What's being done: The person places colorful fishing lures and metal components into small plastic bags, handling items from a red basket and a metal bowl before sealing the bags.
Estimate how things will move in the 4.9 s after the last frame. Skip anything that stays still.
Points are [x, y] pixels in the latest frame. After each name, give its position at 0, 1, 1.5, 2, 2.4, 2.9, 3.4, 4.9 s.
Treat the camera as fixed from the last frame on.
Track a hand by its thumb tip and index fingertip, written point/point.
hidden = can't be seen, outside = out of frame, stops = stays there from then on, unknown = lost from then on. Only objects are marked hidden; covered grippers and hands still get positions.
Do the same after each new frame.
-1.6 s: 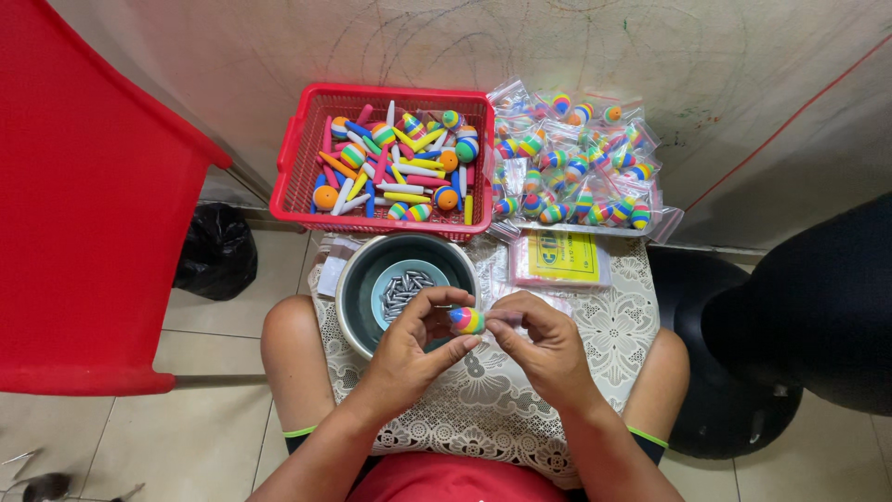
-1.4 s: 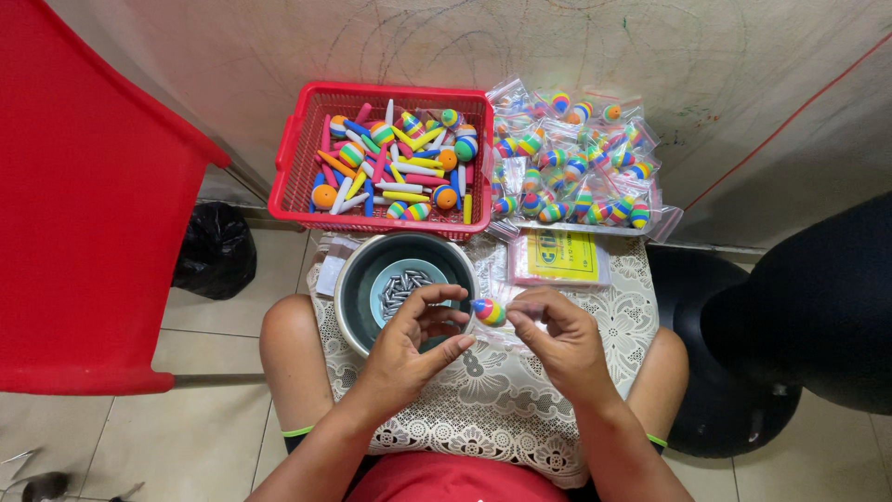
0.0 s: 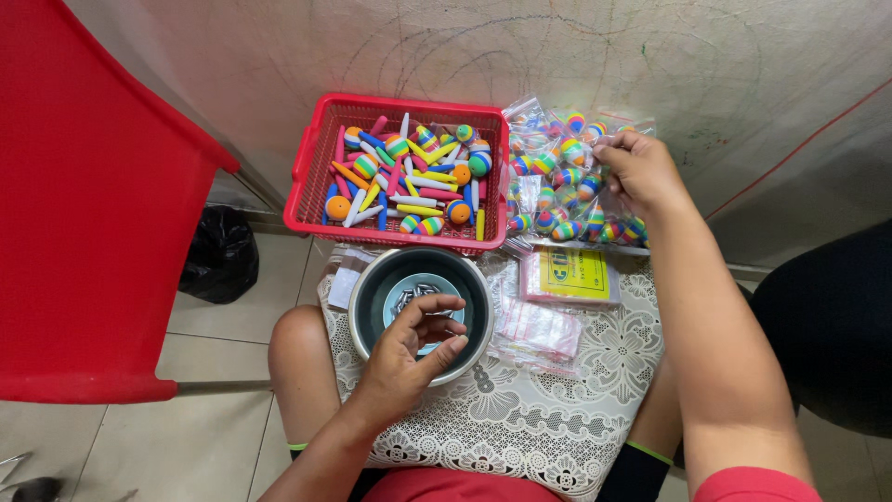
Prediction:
left hand: [462, 342]/[458, 306] [463, 350]/[458, 310] [438, 345]/[430, 308] [431, 340]/[425, 338] [406, 331]/[411, 318] [401, 331]/[413, 311] [437, 331]/[439, 311] [440, 343]/[437, 319]
right hand: [598, 148]/[605, 150] [630, 161]/[636, 158] [621, 257]/[619, 258] [567, 335]/[561, 335] [539, 351]/[537, 354] [542, 352]/[541, 353] [549, 354]/[552, 350] [538, 348]/[538, 345]

